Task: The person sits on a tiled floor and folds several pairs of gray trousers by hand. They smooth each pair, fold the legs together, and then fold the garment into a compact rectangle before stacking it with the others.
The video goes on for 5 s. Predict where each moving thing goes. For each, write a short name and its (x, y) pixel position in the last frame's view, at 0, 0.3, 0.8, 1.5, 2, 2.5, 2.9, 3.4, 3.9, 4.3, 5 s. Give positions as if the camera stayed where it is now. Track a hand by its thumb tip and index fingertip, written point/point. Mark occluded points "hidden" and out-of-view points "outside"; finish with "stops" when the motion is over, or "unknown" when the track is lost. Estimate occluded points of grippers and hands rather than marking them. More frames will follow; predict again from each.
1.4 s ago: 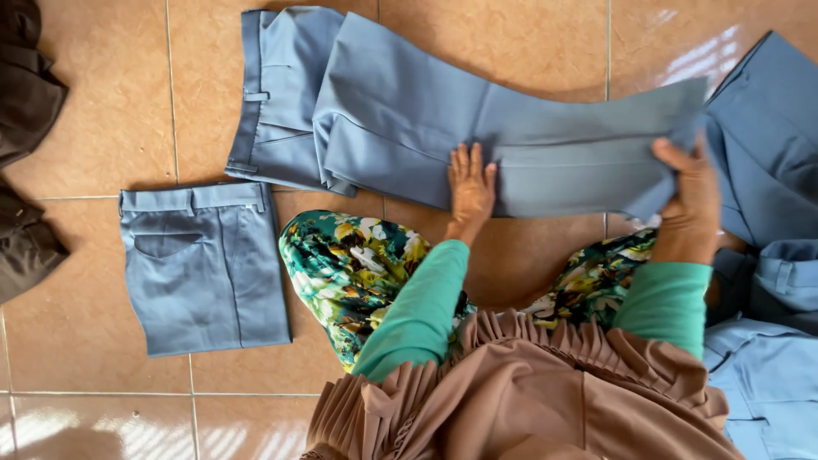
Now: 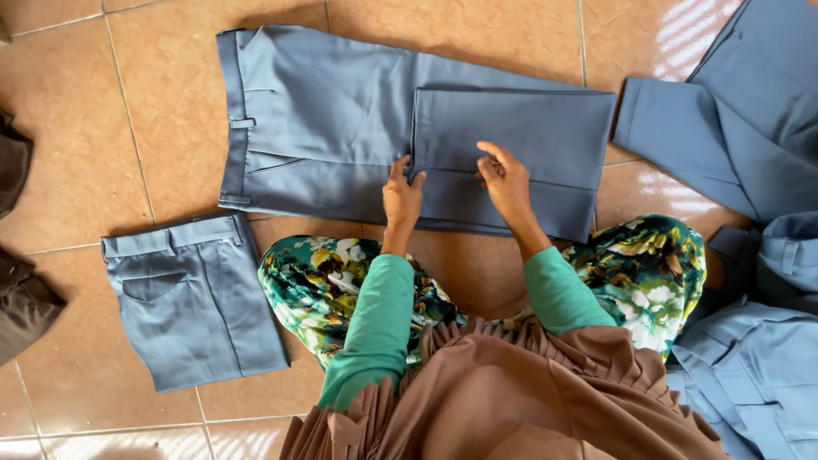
gray-blue trousers: (412, 141) (408, 142) (408, 141) (410, 137) (442, 145) (488, 164) (433, 147) (453, 145) (465, 146) stops
left hand: (423, 175)/(407, 158) (461, 163)/(457, 130) (466, 153)/(463, 125) (463, 154)/(455, 124) (462, 190)/(443, 165) (532, 266)/(522, 229) (513, 230)/(513, 238) (455, 221)/(459, 214) (395, 196)/(379, 183) (435, 189)/(424, 163) (418, 185)/(399, 162)
right hand: (482, 161)/(480, 144) (473, 144)/(479, 120) (563, 128)/(594, 107) (581, 161)/(606, 138) (620, 191)/(624, 163) (584, 124)/(610, 128) (442, 176)/(455, 146) (483, 182)/(494, 146) (485, 189)/(499, 150) (443, 197)/(441, 171) (410, 185)/(410, 154)

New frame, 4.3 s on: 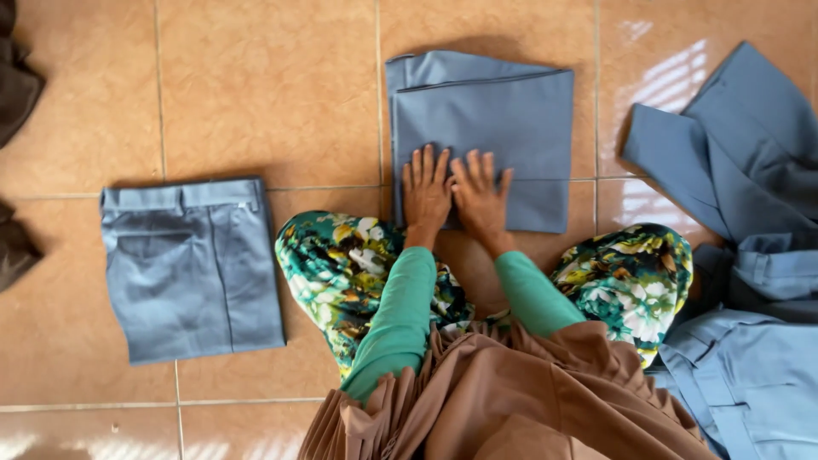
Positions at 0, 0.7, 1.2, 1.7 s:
left hand: (452, 177)/(446, 150) (438, 170)/(423, 146) stops
right hand: (459, 185)/(461, 160) (430, 169)/(435, 139) (528, 94)/(547, 65) (541, 162)/(552, 138)

